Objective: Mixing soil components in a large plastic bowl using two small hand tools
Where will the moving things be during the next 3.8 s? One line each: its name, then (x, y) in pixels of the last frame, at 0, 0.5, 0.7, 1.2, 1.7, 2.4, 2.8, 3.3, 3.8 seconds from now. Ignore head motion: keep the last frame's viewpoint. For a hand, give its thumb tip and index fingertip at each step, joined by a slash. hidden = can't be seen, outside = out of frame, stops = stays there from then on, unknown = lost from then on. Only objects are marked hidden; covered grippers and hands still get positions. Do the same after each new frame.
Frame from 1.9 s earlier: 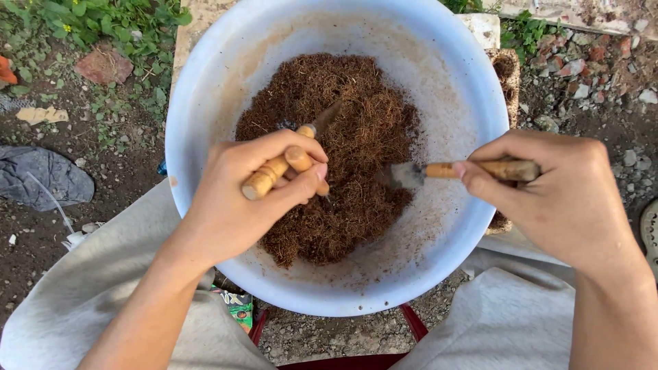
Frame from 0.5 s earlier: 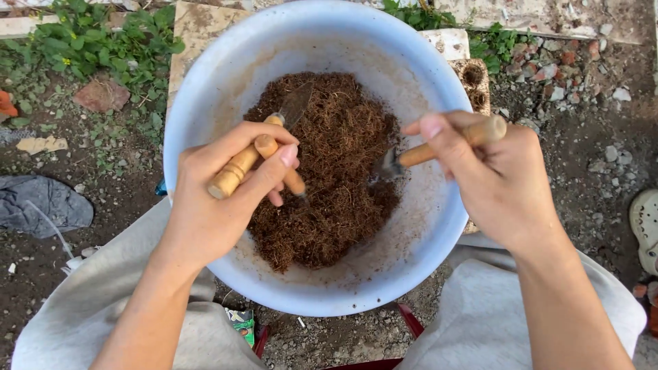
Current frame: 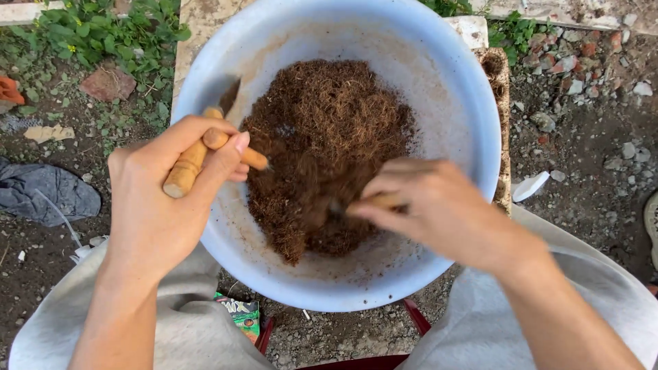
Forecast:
pointed mini trowel with yellowish wooden handle: (204, 134) (221, 124) (227, 125) (236, 129) (238, 126) (237, 127) (215, 112) (213, 103) (293, 150)
mini rake with orange wooden handle: (247, 155) (255, 145) (259, 144) (263, 147) (262, 142) (259, 140) (255, 132) (250, 128) (311, 170)
mini shovel with brown wooden handle: (370, 203) (373, 213) (334, 259) (347, 261) (365, 237) (410, 197) (312, 211) (383, 161) (427, 164)
brown fibrous soil mix: (324, 154) (327, 161) (332, 156) (333, 156) (339, 154) (340, 154) (339, 151) (335, 156) (340, 165)
left hand: (245, 148)/(246, 141) (261, 142)/(257, 129) (267, 140)/(261, 134) (271, 142)/(263, 147) (272, 139)/(262, 145) (270, 140)/(261, 143) (260, 121)/(250, 119) (259, 123)/(249, 114) (320, 176)/(311, 169)
right hand: (365, 213)/(359, 207) (371, 218)/(365, 210) (336, 264)/(322, 252) (361, 261)/(351, 257) (376, 235)/(379, 246) (419, 195)/(418, 204) (325, 223)/(314, 209) (391, 166)/(387, 150) (437, 167)/(438, 151)

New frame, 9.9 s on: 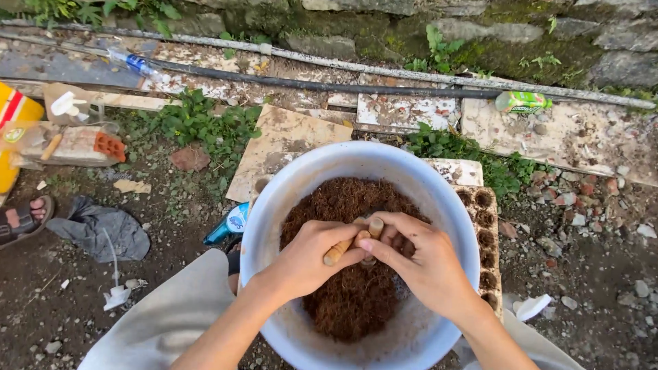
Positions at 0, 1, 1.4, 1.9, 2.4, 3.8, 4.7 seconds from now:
pointed mini trowel with yellowish wooden handle: (347, 242) (321, 185) (319, 186) (358, 199) (307, 177) (321, 195) (319, 204)
mini rake with orange wooden handle: (364, 245) (344, 202) (340, 198) (368, 207) (440, 188) (385, 256) (392, 236)
mini shovel with brown wooden handle: (375, 229) (474, 222) (489, 217) hidden hidden hidden hidden
brown fibrous soil mix: (352, 257) (352, 257) (352, 257) (352, 257) (352, 257) (365, 218) (364, 223)
left hand: (364, 257)/(360, 248) (344, 186)/(345, 196) (339, 190)/(343, 192) (376, 220)/(369, 209) (321, 175)/(320, 164) (335, 193)/(330, 187) (330, 206)/(309, 234)
right hand: (367, 245)/(363, 224) (512, 220)/(496, 242) (501, 233)/(493, 221) (435, 226)/(431, 204) (427, 187)/(428, 174) (370, 249)/(395, 268) (392, 225)/(386, 250)

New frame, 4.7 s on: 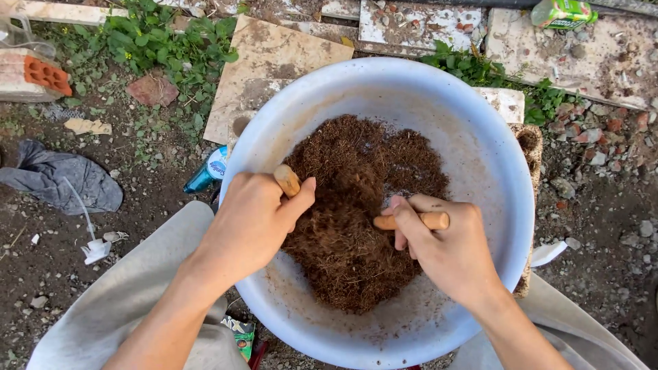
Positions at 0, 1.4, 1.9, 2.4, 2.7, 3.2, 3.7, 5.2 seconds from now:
pointed mini trowel with yellowish wooden handle: (293, 186) (279, 172) (287, 171) (307, 205) (311, 210) (265, 154) (300, 183) (272, 184)
mini rake with orange wooden handle: (396, 221) (456, 207) (467, 204) (424, 239) (385, 242) (481, 197) (393, 214) (449, 236)
brown fibrous soil mix: (358, 211) (367, 210) (371, 208) (363, 201) (362, 198) (374, 199) (367, 202) (371, 213)
left hand: (310, 187)/(283, 230) (281, 151)/(297, 179) (291, 148)/(313, 167) (316, 208)/(300, 245) (323, 207)/(314, 243) (273, 138)/(283, 169) (315, 183)/(309, 217) (286, 178)/(270, 208)
right hand: (396, 207)/(389, 240) (474, 188)/(448, 206) (503, 183)/(472, 197) (409, 236)/(428, 265) (385, 224)/(372, 247) (498, 181)/(483, 214) (402, 198)/(384, 218) (452, 224)/(445, 250)

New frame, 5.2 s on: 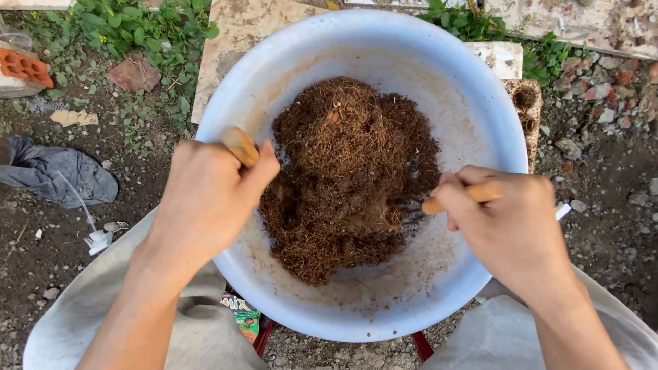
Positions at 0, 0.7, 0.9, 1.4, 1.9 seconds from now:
pointed mini trowel with yellowish wooden handle: (253, 159) (270, 148) (246, 137) (270, 152) (271, 151)
mini rake with orange wooden handle: (442, 202) (440, 176) (479, 160) (456, 190) (458, 175)
brown fibrous soil mix: (344, 177) (350, 165) stops
left hand: (267, 152)/(254, 185) (275, 130)/(298, 154) (262, 123)/(271, 128) (285, 148)/(272, 182) (283, 147)/(269, 182)
right hand: (444, 189)/(438, 217) (464, 166)/(444, 183) (495, 148)/(472, 160) (460, 170)/(485, 232) (451, 165)/(454, 164)

